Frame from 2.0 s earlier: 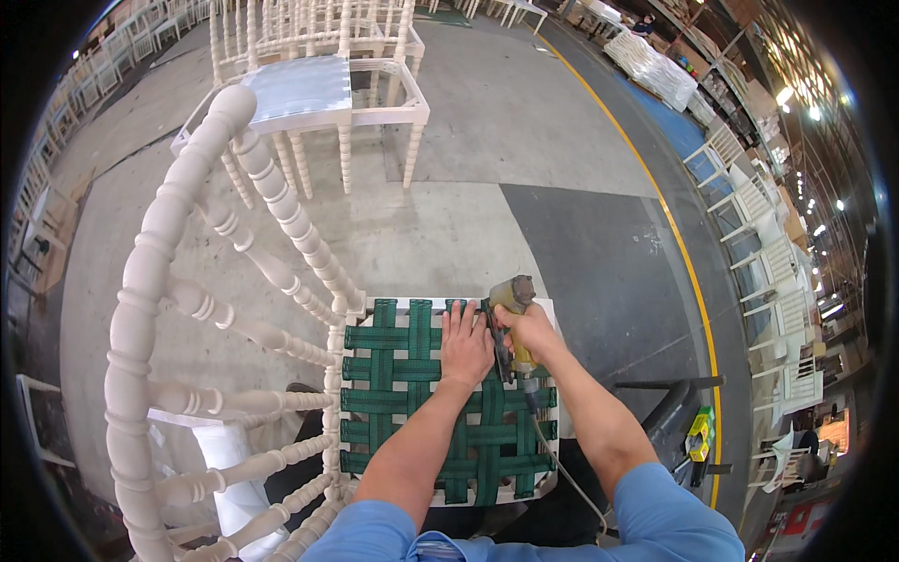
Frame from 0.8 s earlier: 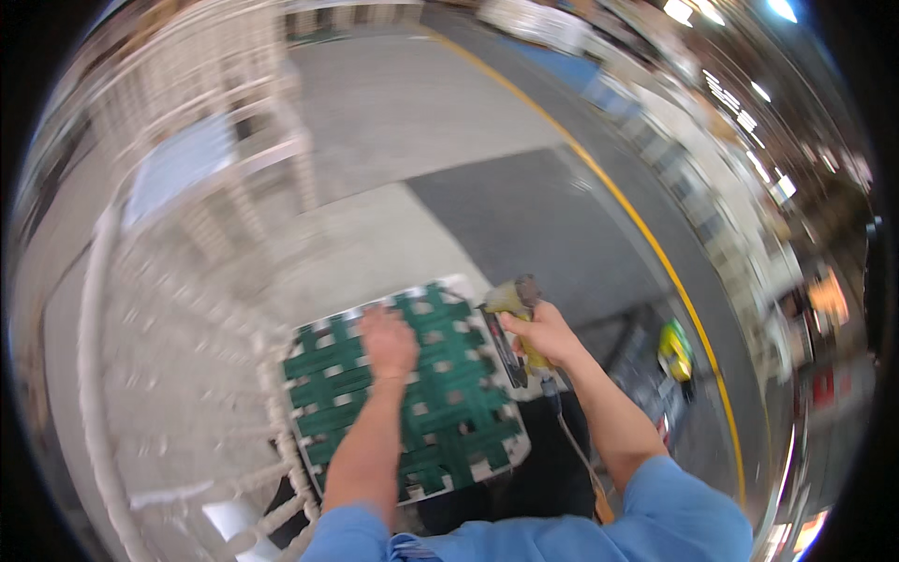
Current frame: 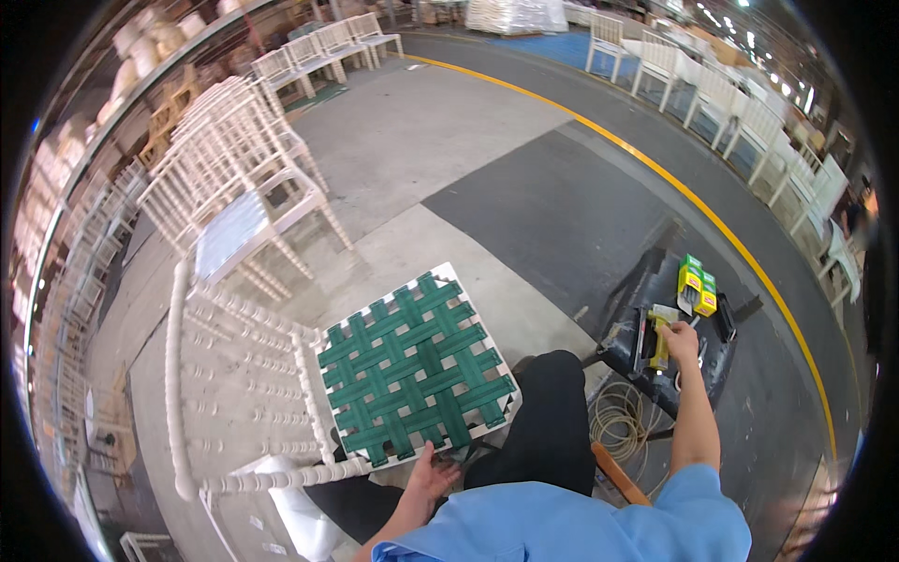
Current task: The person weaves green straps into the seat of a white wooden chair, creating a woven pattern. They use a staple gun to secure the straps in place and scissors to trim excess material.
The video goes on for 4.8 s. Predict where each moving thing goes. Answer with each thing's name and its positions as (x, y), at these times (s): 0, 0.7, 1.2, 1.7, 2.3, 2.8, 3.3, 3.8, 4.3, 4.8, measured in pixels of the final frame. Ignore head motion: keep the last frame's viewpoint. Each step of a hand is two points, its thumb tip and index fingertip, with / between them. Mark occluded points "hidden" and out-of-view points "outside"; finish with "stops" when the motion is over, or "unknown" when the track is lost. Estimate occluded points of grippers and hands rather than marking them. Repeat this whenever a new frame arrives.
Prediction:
yellow pneumatic staple gun: (657, 340) (673, 370) stops
long green webbing strap: (449, 414) (462, 433) (467, 434) (481, 446) (480, 437) (484, 441) (476, 430) (464, 422) (469, 434) (472, 437)
left hand: (434, 439)/(447, 452) (440, 423)/(441, 424) (472, 431)/(467, 427) (510, 487)/(505, 488) (458, 448)/(458, 441) (479, 429)/(465, 395) (480, 430)/(464, 395) (477, 457)/(478, 453) (461, 432)/(476, 427) (459, 424)/(467, 419)
right hand: (659, 331)/(673, 330) (608, 346)/(610, 333) (519, 420)/(515, 412) (460, 430)/(461, 437) (483, 461)/(502, 458) (485, 450)/(499, 446) (484, 408)/(466, 416) (482, 392)/(470, 397) (496, 395)/(484, 400) (490, 391)/(480, 396)

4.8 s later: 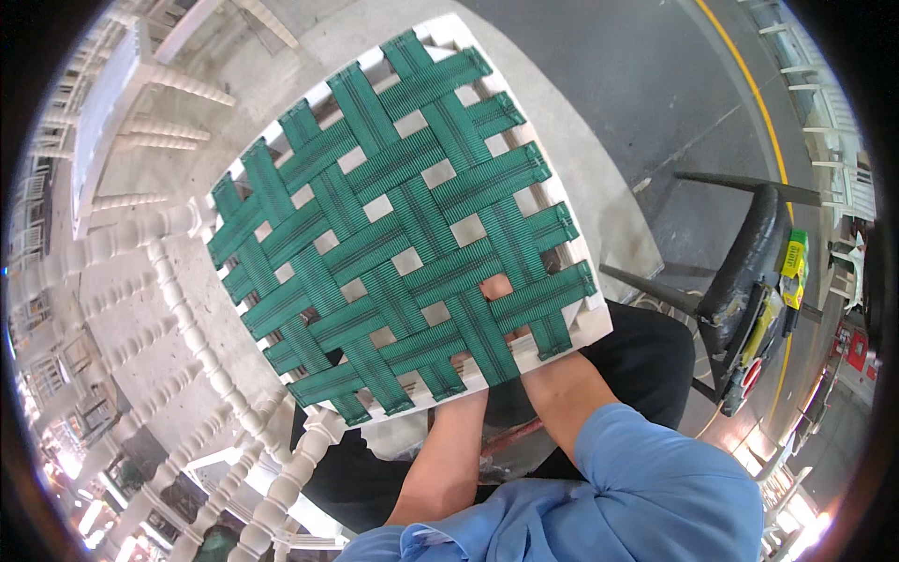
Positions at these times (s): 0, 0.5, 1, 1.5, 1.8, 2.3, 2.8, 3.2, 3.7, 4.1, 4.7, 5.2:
yellow pneumatic staple gun: (760, 323) (760, 323) (753, 312) (756, 374) (575, 413) (568, 393) (548, 401) (615, 416) (604, 425) (566, 397) (549, 398) (621, 422)
long green webbing strap: (487, 348) (472, 320) (470, 327) (492, 297) (504, 292) (511, 291) (511, 286) (510, 310) (489, 407) (471, 381) (468, 386) (470, 377)
left hand: (462, 311)/(475, 304) (476, 283)/(483, 278) (474, 277)/(479, 269) (472, 274)/(478, 269) (471, 272)/(478, 267) (471, 272)/(480, 268) (469, 271)/(481, 269) (512, 334)/(515, 335) (494, 386)/(509, 379) (472, 319)/(489, 333) (474, 319)/(486, 327) (473, 330)/(483, 324)
right hand: (510, 253)/(493, 260) (529, 402)/(522, 401) (748, 309)/(750, 307) (749, 363)/(750, 332) (545, 417)/(549, 407) (537, 404)/(546, 393) (519, 412)/(532, 401) (585, 416)/(588, 409) (576, 427)/(580, 413) (534, 404)/(546, 388) (520, 404)/(531, 382) (594, 420)/(596, 407)

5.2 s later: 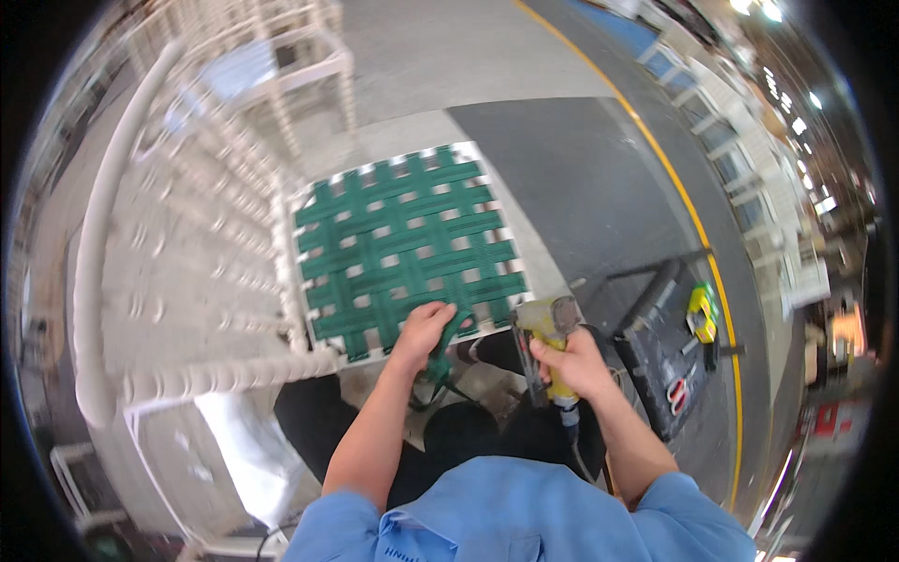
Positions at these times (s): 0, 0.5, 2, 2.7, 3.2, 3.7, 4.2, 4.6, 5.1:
white wooden chair with green woven seat: (358, 256) (358, 256) (358, 256) (358, 256) (358, 256) (337, 248) (339, 279) (347, 285) (347, 285)
yellow pneumatic staple gun: (548, 344) (669, 334) stops
red-handled scissors: (680, 391) (680, 391) (506, 334) (664, 365) (683, 383) stops
long green webbing strap: (444, 348) (448, 374) (444, 348) (440, 369) (434, 390) (424, 427) (461, 397) (436, 376) (452, 322)
left hand: (453, 307)/(458, 313) (455, 344)/(443, 326) (440, 308)/(447, 313) (431, 326)/(439, 326) (414, 352)/(425, 347) (409, 413)/(421, 405) (447, 386)/(453, 371) (377, 314)/(377, 292) (396, 280)/(386, 280)
right hand: (530, 343)/(531, 344) (673, 315)/(663, 321) (514, 346)/(507, 322) (657, 359)/(675, 356) (638, 310)/(647, 298) (499, 262)/(501, 267) (497, 315)/(505, 305) (523, 436)/(509, 451) (505, 359)/(508, 363)

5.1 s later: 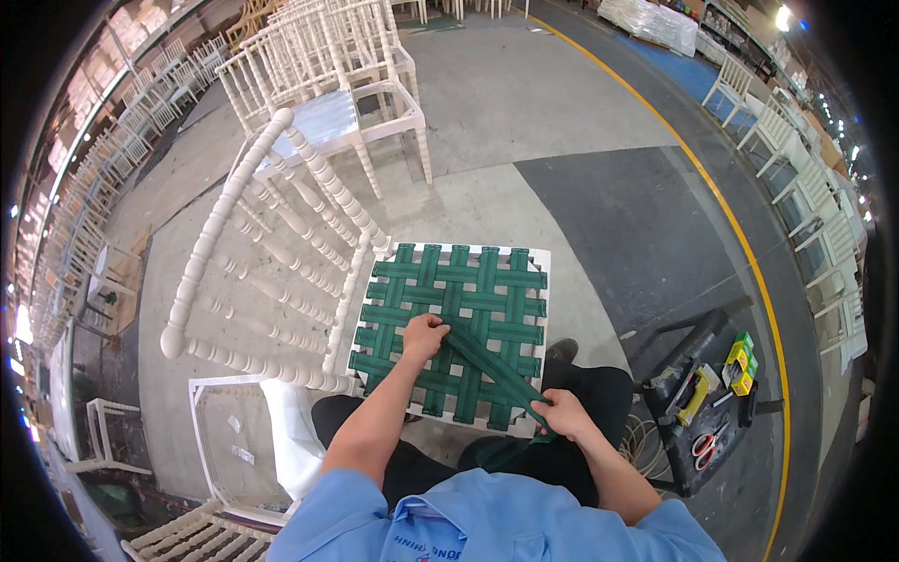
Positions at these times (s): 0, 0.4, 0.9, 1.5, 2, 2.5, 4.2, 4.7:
long green webbing strap: (492, 368) (466, 350) (504, 363) (455, 334) (468, 353) (476, 372) (473, 368) (463, 340)
left hand: (449, 328)/(442, 326) (453, 331)/(446, 329) (437, 315)/(431, 327) (399, 265)/(398, 276) (384, 271)/(396, 285) (413, 299)/(420, 315) (441, 353)/(449, 347) (387, 286)/(376, 272)
right hand: (531, 405)/(535, 410) (471, 356)/(470, 353) (471, 313)/(443, 325) (473, 363)/(474, 357) (519, 390)/(536, 363) (516, 375)/(520, 353) (437, 329)/(436, 324) (405, 268)/(405, 266)

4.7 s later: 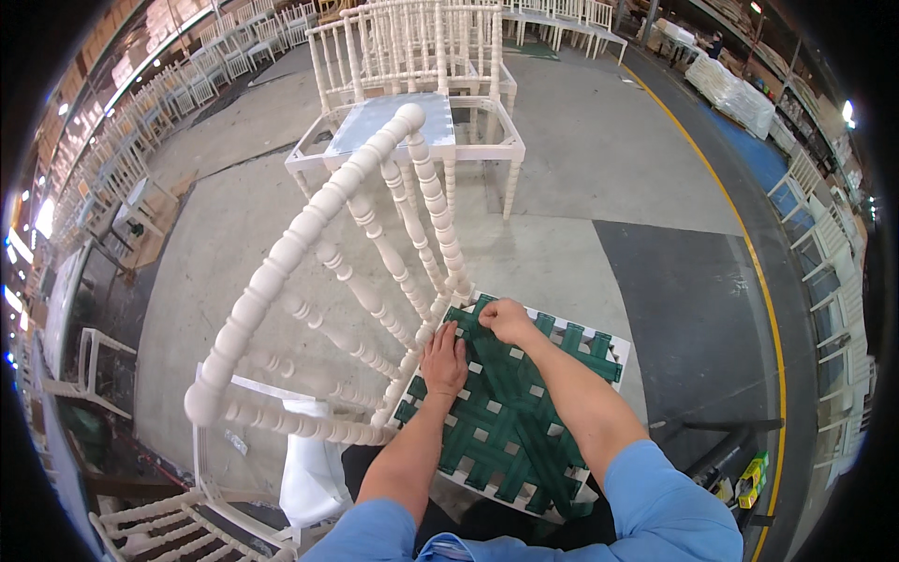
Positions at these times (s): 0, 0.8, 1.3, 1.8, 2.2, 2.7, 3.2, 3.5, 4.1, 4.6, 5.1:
yellow pneumatic staple gun: (719, 492) (719, 492) (719, 492) (719, 492) (719, 482) (538, 298) (488, 299) (487, 299) (482, 303) (490, 302) (593, 335)
long green webbing strap: (523, 414) (523, 412) (530, 432) (536, 436) (527, 419) (520, 417) (518, 414) (516, 413) (514, 415) (514, 414) (526, 410)
left hand: (458, 338)/(449, 318) (474, 339)/(468, 321) (469, 336)/(463, 317) (464, 322)/(460, 304) (467, 321)/(462, 301) (472, 322)/(465, 302) (474, 323)/(468, 303) (473, 323)/(468, 304) (469, 325)/(469, 320) (469, 326)/(469, 321) (458, 312)/(460, 306)
right hand: (480, 321)/(480, 318) (471, 311)/(474, 306) (584, 352)/(580, 347) (704, 499)/(706, 506) (711, 474)/(724, 463) (525, 293)/(526, 293) (468, 293)/(477, 291) (468, 295)/(475, 294) (462, 299)/(469, 300) (468, 299)/(479, 295) (570, 329)/(576, 326)

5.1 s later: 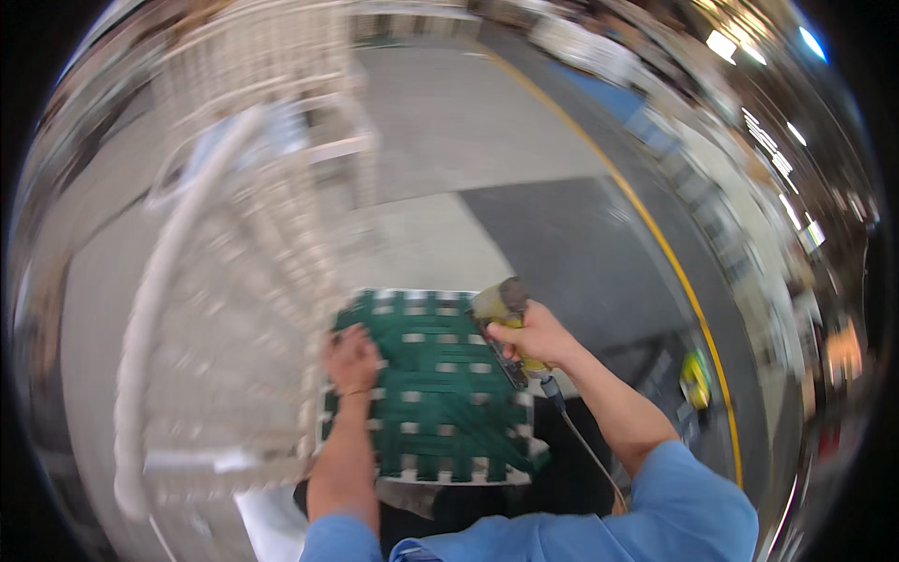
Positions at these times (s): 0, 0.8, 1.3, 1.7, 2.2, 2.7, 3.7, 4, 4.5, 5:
white wooden chair with green woven seat: (386, 386) (368, 369) (366, 374) (369, 368) (371, 371) (371, 371) (365, 362) (369, 360) (365, 359) (358, 355)
yellow pneumatic staple gun: (510, 327) (655, 408) (667, 426) stops
long green webbing strap: (471, 417) (471, 417) (462, 416) (461, 428) (478, 466) (462, 451) (463, 449) (458, 446) (445, 434) (446, 442)
left hand: (364, 341)/(364, 334) (462, 466)/(465, 473) (448, 447)/(454, 444) (415, 438)/(413, 433) (478, 458)/(493, 462) (495, 477)/(514, 484) (385, 425)/(386, 436) (385, 427)/(383, 436) (404, 427)/(396, 427) (463, 463)/(444, 474)
right hand: (488, 331)/(491, 324) (661, 390)/(659, 398) (489, 442)/(498, 424) (463, 438)/(463, 433) (502, 502)/(500, 503) (440, 411)/(429, 429) (479, 473)/(478, 489) (476, 471)/(475, 488) (463, 463)/(464, 473) (453, 466)/(446, 475)

